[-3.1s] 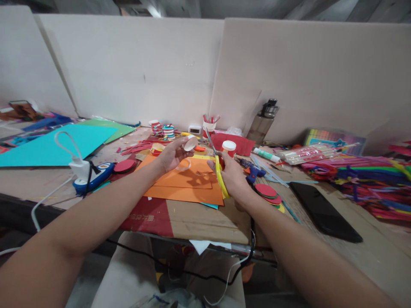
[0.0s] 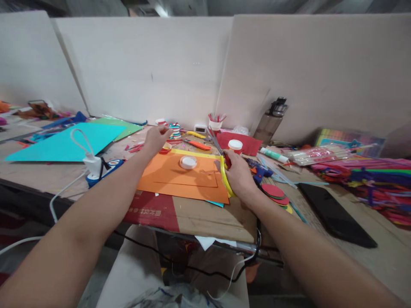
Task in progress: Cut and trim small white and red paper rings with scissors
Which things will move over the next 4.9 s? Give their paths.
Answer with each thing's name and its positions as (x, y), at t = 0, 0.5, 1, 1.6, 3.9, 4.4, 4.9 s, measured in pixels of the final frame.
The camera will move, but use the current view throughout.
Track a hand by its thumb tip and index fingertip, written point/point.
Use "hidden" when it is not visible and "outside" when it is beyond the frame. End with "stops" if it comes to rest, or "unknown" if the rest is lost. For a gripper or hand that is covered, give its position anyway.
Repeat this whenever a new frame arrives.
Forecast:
yellow-handled scissors: (221, 157) (229, 156) (233, 152) (225, 156) (229, 155) (232, 154) (227, 155)
red paper ring: hidden hidden hidden hidden hidden (219, 164) (208, 158)
thin white paper strip: hidden (209, 178) (170, 266) hidden hidden hidden hidden
left hand: (173, 132)/(173, 136) (210, 176)/(210, 172) (197, 198)/(205, 200) (198, 170)/(199, 172) (207, 148)/(201, 148) (212, 147)/(214, 147) (216, 155)/(211, 157)
right hand: (217, 160)/(218, 151) (222, 155)/(224, 147) (223, 153)/(226, 145) (217, 158)/(219, 150) (219, 157)/(224, 148) (222, 155)/(220, 154) (217, 157)/(218, 152)

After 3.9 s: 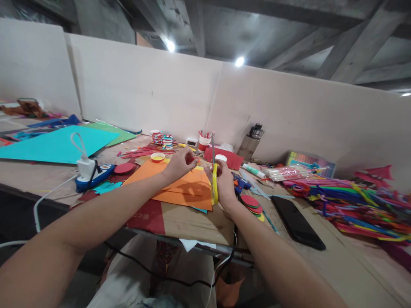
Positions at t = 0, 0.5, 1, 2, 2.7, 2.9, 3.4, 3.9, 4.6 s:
yellow-handled scissors: (215, 167) (217, 166) (212, 166) (203, 173) (202, 172) (202, 171) (216, 164) (210, 168) (202, 172)
red paper ring: hidden (205, 174) (196, 168) (183, 161) (182, 158) (182, 155) (190, 167) (190, 166) (183, 157)
left hand: (196, 160)/(191, 159) (200, 159)/(202, 159) (203, 166)/(199, 167) (187, 152)/(184, 153) (187, 150)/(184, 151) (191, 153)/(185, 154) (200, 167)/(195, 171) (198, 162)/(193, 165) (192, 153)/(186, 151)
right hand: (206, 168)/(210, 161) (209, 166)/(207, 166) (204, 168)/(205, 164) (202, 177)/(201, 171) (203, 178)/(201, 171) (202, 176)/(201, 169) (202, 168)/(205, 160) unknown

